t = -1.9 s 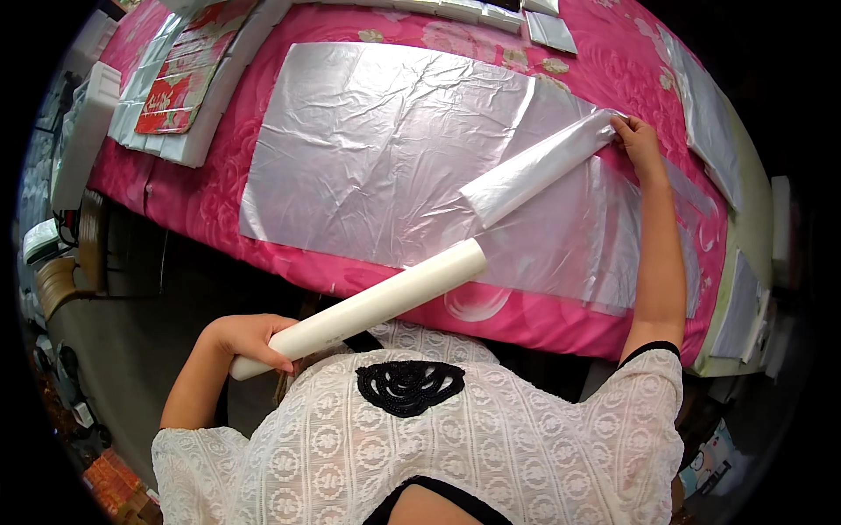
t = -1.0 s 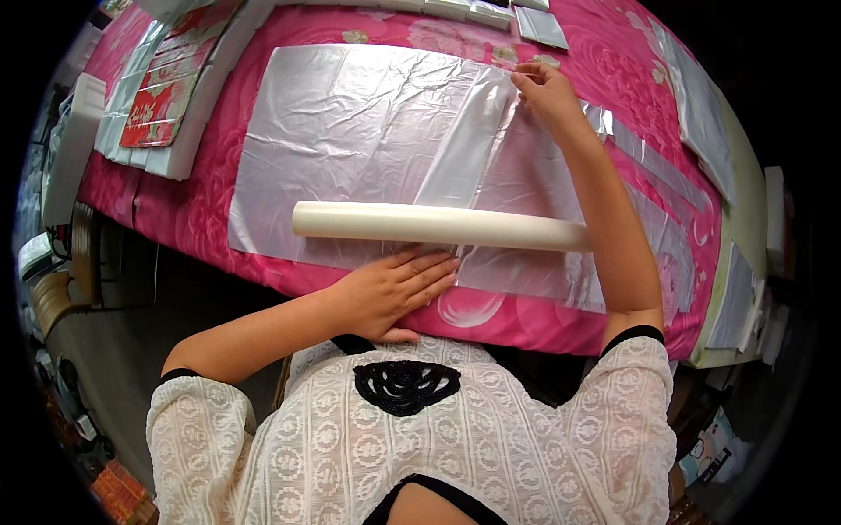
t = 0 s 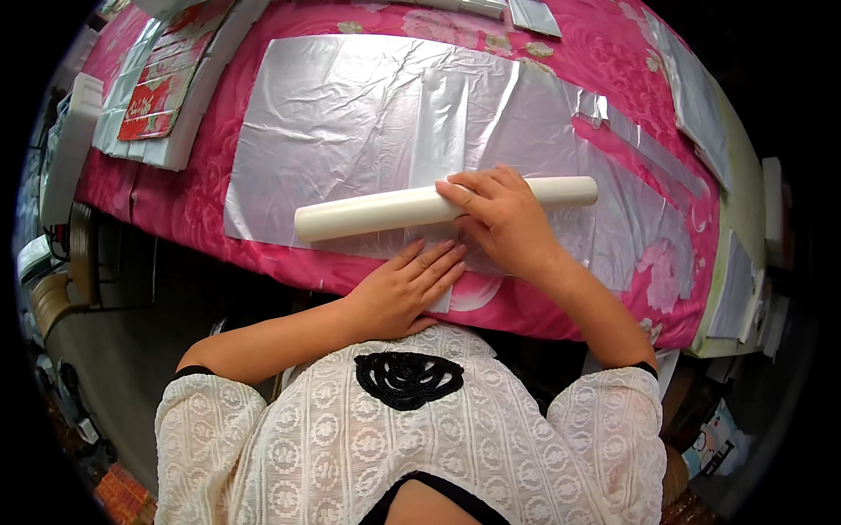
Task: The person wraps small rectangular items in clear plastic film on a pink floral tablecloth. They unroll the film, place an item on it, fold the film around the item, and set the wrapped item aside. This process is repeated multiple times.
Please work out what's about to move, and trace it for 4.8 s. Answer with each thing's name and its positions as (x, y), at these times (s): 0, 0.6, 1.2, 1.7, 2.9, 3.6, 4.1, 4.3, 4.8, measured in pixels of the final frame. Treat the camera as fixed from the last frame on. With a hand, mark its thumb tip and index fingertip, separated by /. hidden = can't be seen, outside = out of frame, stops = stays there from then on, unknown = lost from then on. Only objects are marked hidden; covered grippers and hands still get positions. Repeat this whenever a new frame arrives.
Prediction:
white roller tube: (447, 202) (469, 90) stops
folded translucent plastic bag: (438, 177) (435, 195) (436, 199) (442, 146) (448, 145) (438, 204) (433, 174) (444, 173) (452, 174)
left hand: (432, 323)/(459, 265) (406, 318)/(428, 293) (398, 264)/(433, 218) (421, 190)/(417, 149) (417, 205)/(418, 196) (406, 255)/(432, 209) (413, 185)/(386, 141) (438, 195)/(429, 130) (471, 221)/(441, 137)
right hand: (470, 211)/(448, 176) (480, 164)/(445, 137) (455, 232)/(440, 209) (461, 175)/(462, 185) (476, 174)/(454, 157) (463, 228)/(456, 213) (452, 175)/(466, 196) stops

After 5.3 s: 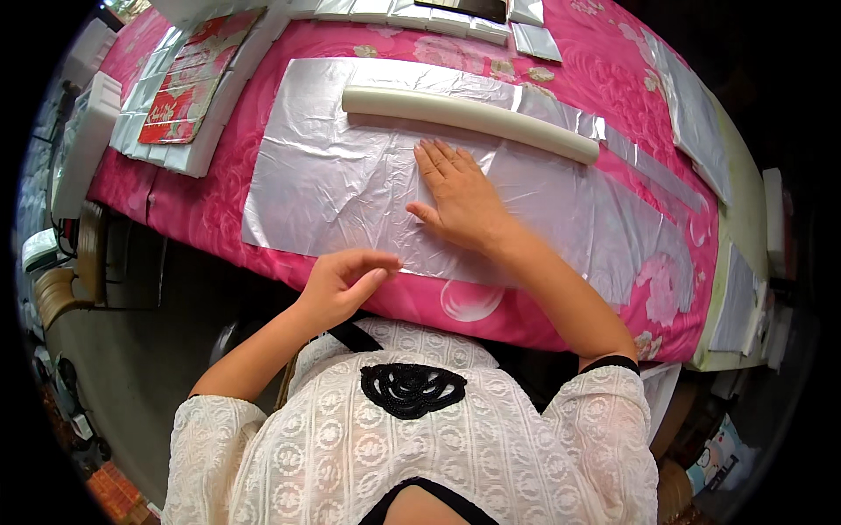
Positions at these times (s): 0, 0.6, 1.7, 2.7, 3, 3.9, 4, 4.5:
white roller tube: (474, 114) (474, 114) (469, 127) (548, 223) (554, 228) (560, 233) stops
folded translucent plastic bag: (411, 234) (333, 302) (545, 47) stops
flat translucent plastic bag with handles: (405, 177) (405, 177) (405, 177) (525, 190) (536, 196) (483, 190) stops
left hand: (384, 276)/(391, 252) (335, 316)/(335, 303) (371, 278)/(383, 252) (536, 284)/(552, 233) (537, 292)/(556, 244) (496, 258)/(495, 252) (505, 264)/(504, 256) (539, 262)/(531, 248)
right hand: (409, 208)/(422, 150) (346, 305)/(347, 285) (547, 126)/(549, 110) (678, 265)/(682, 255) (686, 264)/(689, 264) (508, 329)/(509, 269) (518, 314)/(524, 271) (594, 272)/(602, 261)

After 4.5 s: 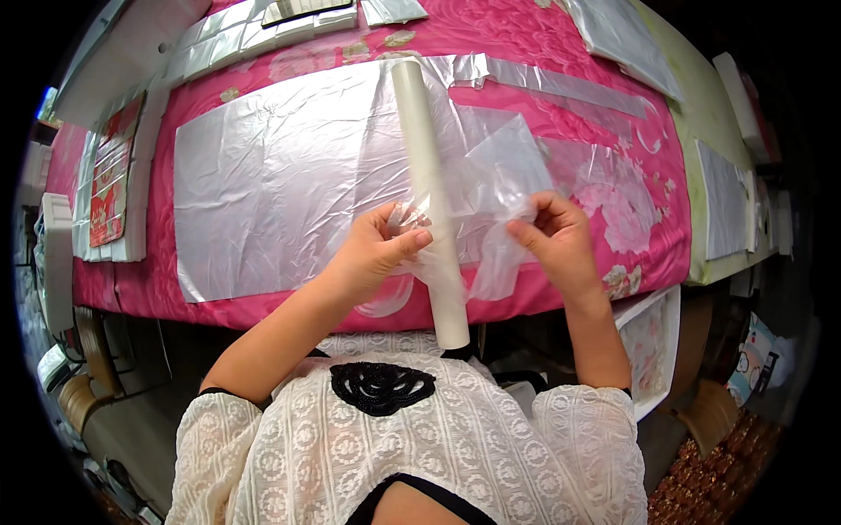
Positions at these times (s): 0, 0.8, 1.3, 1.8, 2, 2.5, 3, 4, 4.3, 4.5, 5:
white roller tube: (431, 199) (433, 201) (447, 205) (446, 203) (447, 205) (445, 206) (443, 195) stops
flat translucent plastic bag with handles: (374, 177) (383, 170) (372, 180) (365, 185) (362, 175) (362, 175) (362, 175) (356, 175) (353, 162) (344, 118) (324, 176)
left hand: (432, 235)/(428, 222) (441, 218)/(439, 221) (210, 228)/(213, 227) (212, 205)/(206, 182) (364, 204)/(375, 161) (419, 213)/(414, 158) (424, 213)/(416, 160) unknown
right hand: (511, 224)/(518, 208) (429, 316)/(467, 300) (453, 317)/(478, 302) (452, 316)/(478, 301) (451, 316)/(476, 302) (448, 318)/(477, 309) (429, 83)/(432, 103) (663, 59)/(652, 47) (378, 72)/(371, 15) (278, 230)/(262, 139) (321, 103)/(302, 78)

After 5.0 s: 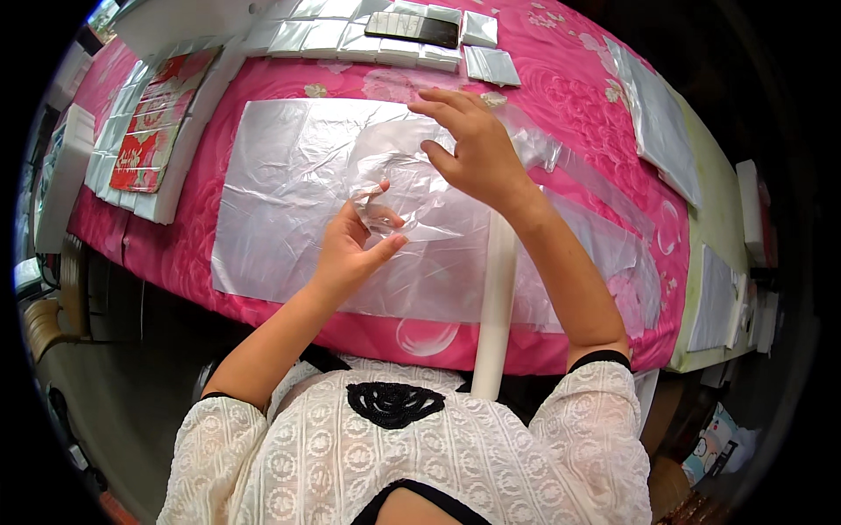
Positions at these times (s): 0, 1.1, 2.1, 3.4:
white roller tube: (499, 256) (499, 256) (493, 267) (240, 227)
flat translucent plastic bag with handles: (394, 210) (375, 210) (375, 201) (240, 170)
left hand: (399, 237)/(385, 186) (277, 201)/(267, 179) (461, 128)/(478, 151) (264, 331)/(231, 294)
right hand: (422, 144)/(412, 113) (623, 209)/(650, 188) (485, 299)/(486, 253) (220, 231)/(207, 182)

